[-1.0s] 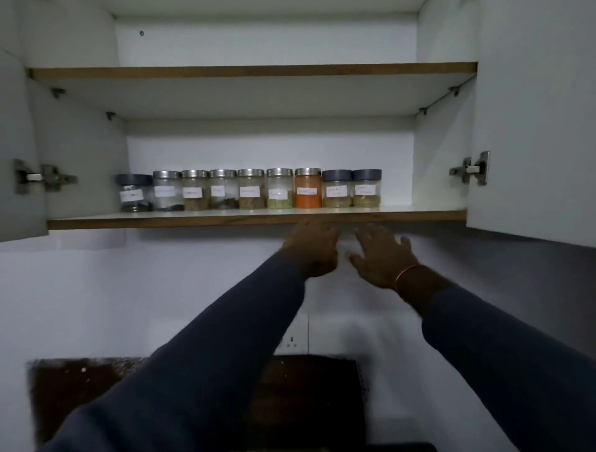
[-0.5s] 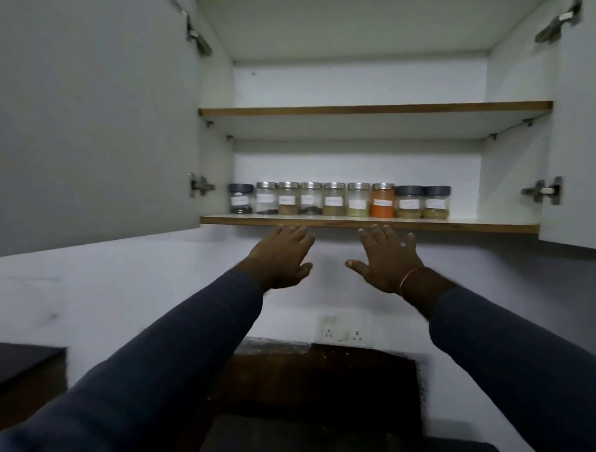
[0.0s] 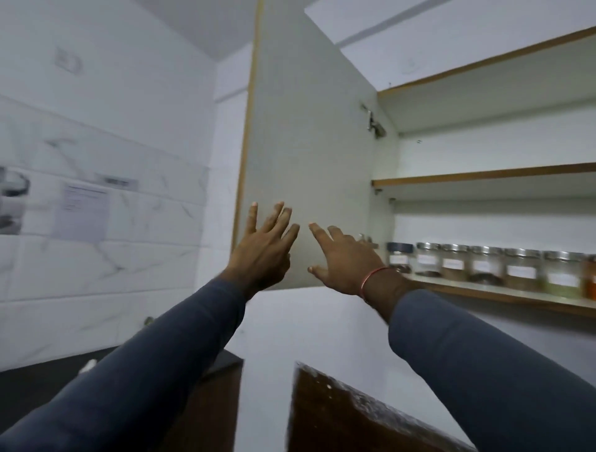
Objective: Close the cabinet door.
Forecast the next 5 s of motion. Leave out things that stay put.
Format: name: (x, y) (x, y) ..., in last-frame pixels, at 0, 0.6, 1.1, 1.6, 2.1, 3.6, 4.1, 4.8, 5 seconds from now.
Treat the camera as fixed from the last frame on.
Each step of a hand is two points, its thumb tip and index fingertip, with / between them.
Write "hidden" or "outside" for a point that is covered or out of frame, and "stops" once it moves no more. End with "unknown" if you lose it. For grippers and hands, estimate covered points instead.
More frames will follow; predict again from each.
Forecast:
wood-grain cabinet door: (312, 154) (312, 162) (416, 149) (460, 178) (444, 186) (450, 190) stops
left hand: (284, 255)/(293, 224) (266, 236)/(254, 225) (478, 270)/(450, 222) (580, 307)/(549, 255) (519, 302)/(539, 262) unknown
right hand: (307, 265)/(311, 220) (244, 217)/(266, 202) (431, 205)/(431, 198) (552, 234)/(545, 230) (552, 236)/(549, 240) unknown

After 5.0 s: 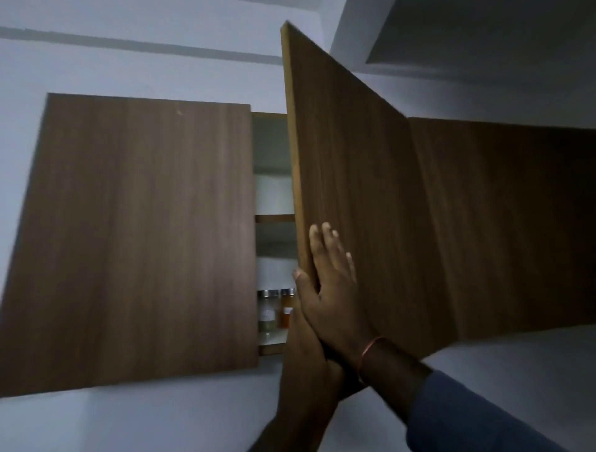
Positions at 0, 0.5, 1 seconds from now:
wood-grain cabinet door: (368, 210) (350, 233) (350, 231)
left hand: (354, 336)/(313, 284) (276, 341)/(259, 294) (271, 345)/(259, 295)
right hand: (297, 266)/(316, 218) (266, 304)/(268, 271) (266, 323)/(268, 277)

